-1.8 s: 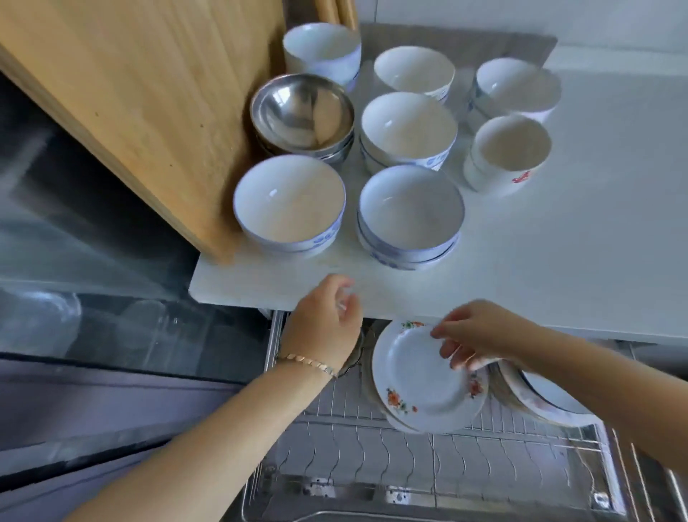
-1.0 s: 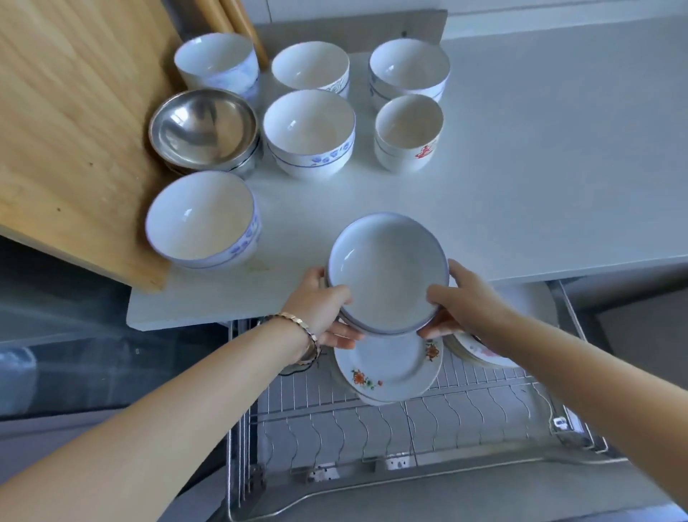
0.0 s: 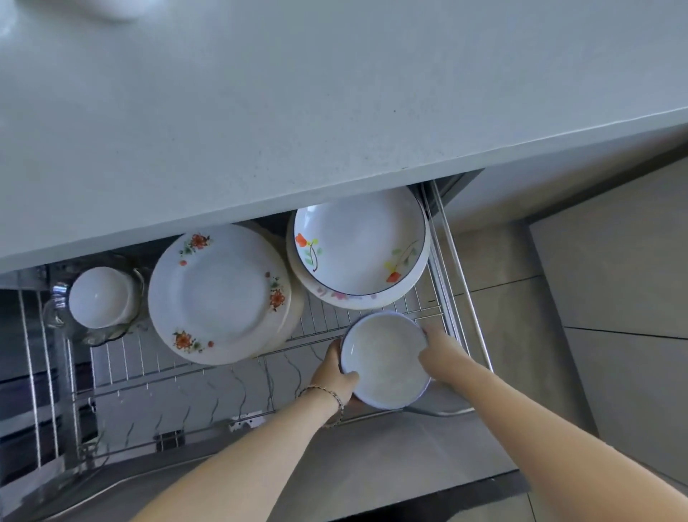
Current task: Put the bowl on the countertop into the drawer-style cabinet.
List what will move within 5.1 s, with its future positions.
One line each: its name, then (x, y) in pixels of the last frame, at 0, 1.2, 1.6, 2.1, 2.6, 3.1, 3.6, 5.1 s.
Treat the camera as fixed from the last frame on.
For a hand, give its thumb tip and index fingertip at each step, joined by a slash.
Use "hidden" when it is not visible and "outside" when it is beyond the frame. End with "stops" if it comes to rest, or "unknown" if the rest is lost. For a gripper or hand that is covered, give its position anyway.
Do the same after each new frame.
stack of blue-rimmed floral bowls: (385, 360) (422, 358) (413, 344) stops
stack of blue-rimmed floral bowls: outside outside outside outside outside outside (427, 394) (438, 364)
left hand: (351, 373)/(347, 339) (397, 361)/(382, 342) (345, 337)/(353, 333) outside outside outside (363, 398)/(380, 337) (369, 329)/(372, 325)
right hand: (428, 351)/(414, 338) (451, 330)/(432, 311) (413, 326)/(402, 319) outside/(24, 128) outside (20, 242)/outside (434, 322)/(385, 310) (433, 311)/(412, 292)

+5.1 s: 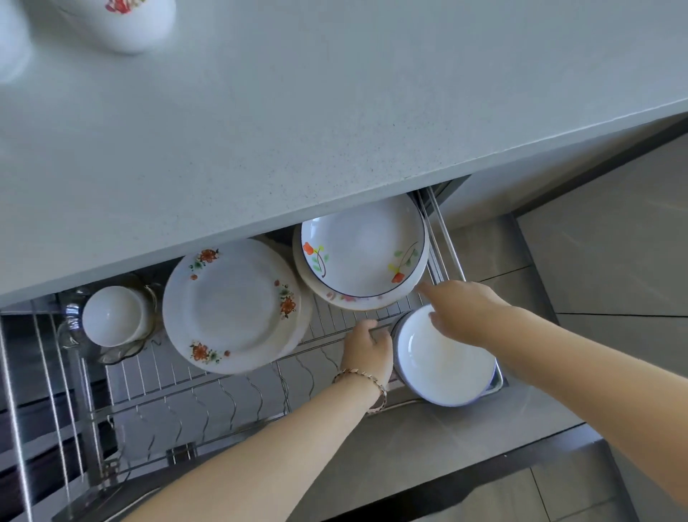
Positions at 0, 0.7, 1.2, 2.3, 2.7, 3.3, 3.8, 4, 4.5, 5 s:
stack of blue-rimmed floral bowls: (444, 355) (435, 347) (430, 342) stops
stack of white bowls with blue flower band: outside outside outside (331, 380) (346, 376) (341, 380) (293, 380) stops
stack of small white bowls with red motif: (120, 19) (120, 19) (120, 19) (120, 19) (120, 19) (120, 19) (120, 19) (120, 19) (64, 21) (98, 385)
left hand: (379, 327)/(381, 322) outside outside (299, 403)/(292, 362) (315, 391)/(311, 354) (310, 376)/(300, 356) (8, 168)/(30, 162) outside outside (114, 402)/(122, 344)
right hand: (439, 305)/(417, 289) outside outside (368, 346)/(365, 343) (379, 331)/(375, 327) (363, 326)/(361, 326) (107, 60)/(144, 77) outside/(114, 9) (100, 64)/(117, 62) (192, 391)/(174, 345)

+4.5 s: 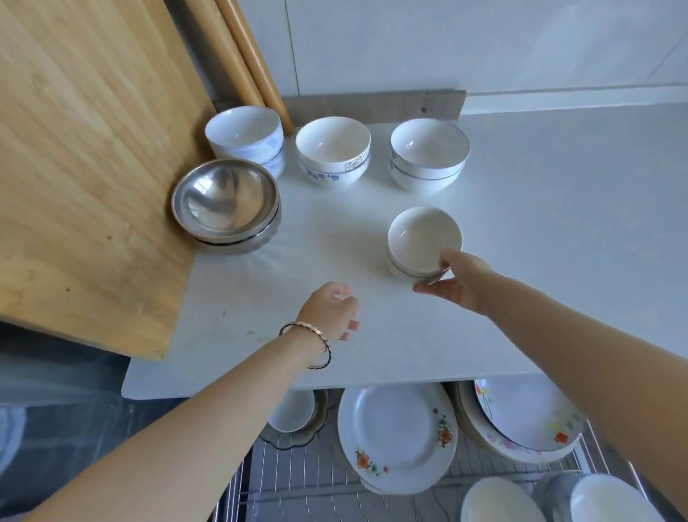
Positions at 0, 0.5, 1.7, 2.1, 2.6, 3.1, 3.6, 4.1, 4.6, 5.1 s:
stack of small white bowls with red motif: (424, 244) (470, 489) outside outside outside stops
stack of white bowls with thin blue rim: (428, 154) (428, 154) (428, 154) (428, 154) (428, 154) (428, 154) (428, 154) (440, 187) (585, 424) outside
left hand: (351, 302)/(355, 292) (431, 505)/(434, 457) outside/(399, 506) outside outside/(388, 504) (358, 331)/(369, 326) (330, 223)/(343, 217) (376, 227)/(368, 221) (520, 449)/(535, 424) outside
right hand: (438, 268)/(434, 262) (510, 516)/(483, 471) (450, 513)/(446, 511) (434, 510)/(440, 510) (452, 504)/(450, 500) (434, 355)/(426, 362) (428, 161)/(428, 179) (450, 220)/(446, 218) (651, 463)/(606, 425) (580, 517)/outside

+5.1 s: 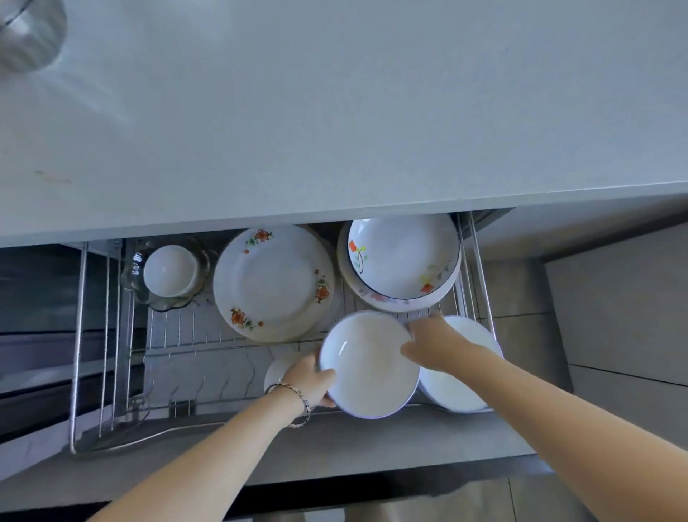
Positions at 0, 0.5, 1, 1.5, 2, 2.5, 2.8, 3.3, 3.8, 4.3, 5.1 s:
stack of stainless steel bowls: (27, 30) (27, 30) (27, 30) (27, 30) (27, 30) outside (33, 76) (150, 313) (198, 371) (219, 378) (218, 380)
left hand: (330, 375)/(334, 357) (326, 389)/(331, 355) (326, 353)/(328, 332) (272, 276)/(285, 277) outside outside outside (75, 350)/(108, 311) (148, 381)/(159, 364) (179, 376)/(192, 373) (175, 367)/(197, 345)
right hand: (411, 346)/(412, 355) (400, 341)/(398, 340) (399, 336)/(390, 331) (336, 294)/(334, 293) (36, 44)/(88, 86) (7, 25)/(39, 45) (58, 83)/(70, 79) (162, 313)/(147, 272) (220, 362)/(231, 357) (249, 354)/(255, 360) (245, 342)/(265, 349)

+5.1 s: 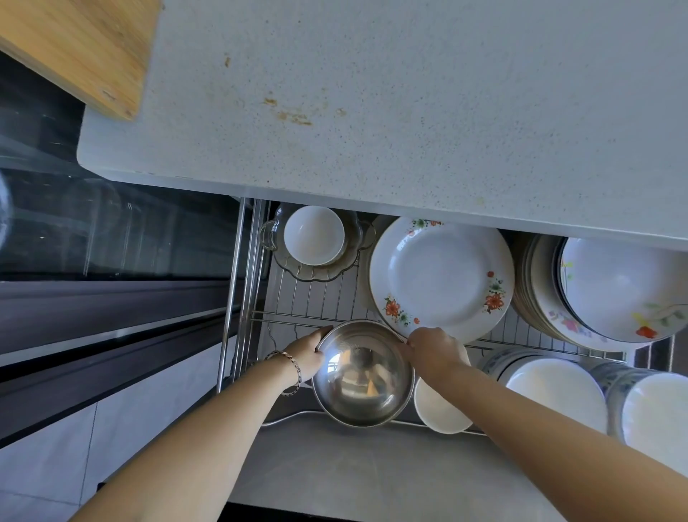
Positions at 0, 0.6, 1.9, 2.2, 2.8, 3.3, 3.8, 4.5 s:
stack of white patterned bowls: hidden hidden outside outside (632, 430) (577, 428) (573, 425) (583, 423)
left hand: (318, 347)/(333, 324) (331, 335)/(320, 296) outside outside (560, 417)/(547, 385) (512, 419)/(501, 379) (523, 413)/(510, 358) outside
right hand: (399, 338)/(414, 349) (421, 325)/(424, 328) outside outside outside/(650, 390) (640, 443)/(602, 389) (621, 417)/(603, 384) (588, 36)/(553, 31)

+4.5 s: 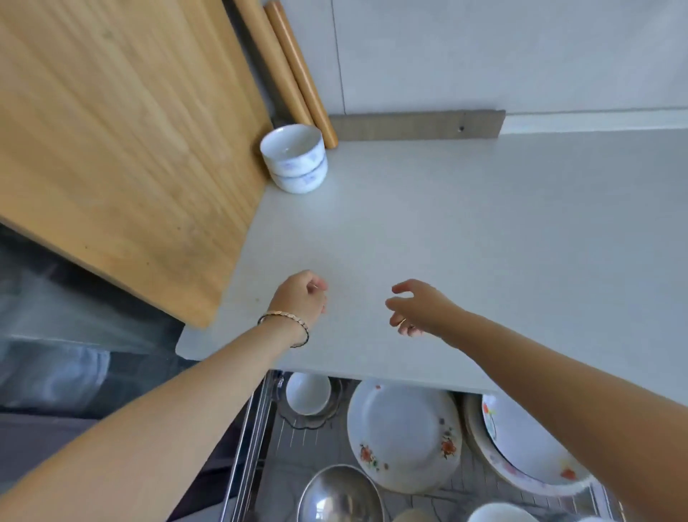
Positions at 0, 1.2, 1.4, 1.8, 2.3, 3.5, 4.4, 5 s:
stack of stainless steel bowls: (340, 497) (340, 497) (340, 497) (340, 497) (340, 497) (321, 487) (321, 507) (329, 505)
stack of pale blue patterned bowls: (294, 157) (329, 201) (352, 249) (427, 404) outside outside outside (336, 521)
left hand: (309, 293)/(327, 292) (272, 192)/(275, 199) (307, 227)/(314, 239) (375, 420)/(387, 381) (352, 487)/(359, 492) (315, 483)/(319, 470) (314, 468)/(322, 487) (307, 480)/(314, 478)
right hand: (391, 304)/(390, 294) (334, 214)/(333, 212) (369, 261)/(357, 255) (474, 431)/(451, 400) outside (371, 508)/(365, 467) (375, 518)/(379, 481) (360, 519)/(363, 474)

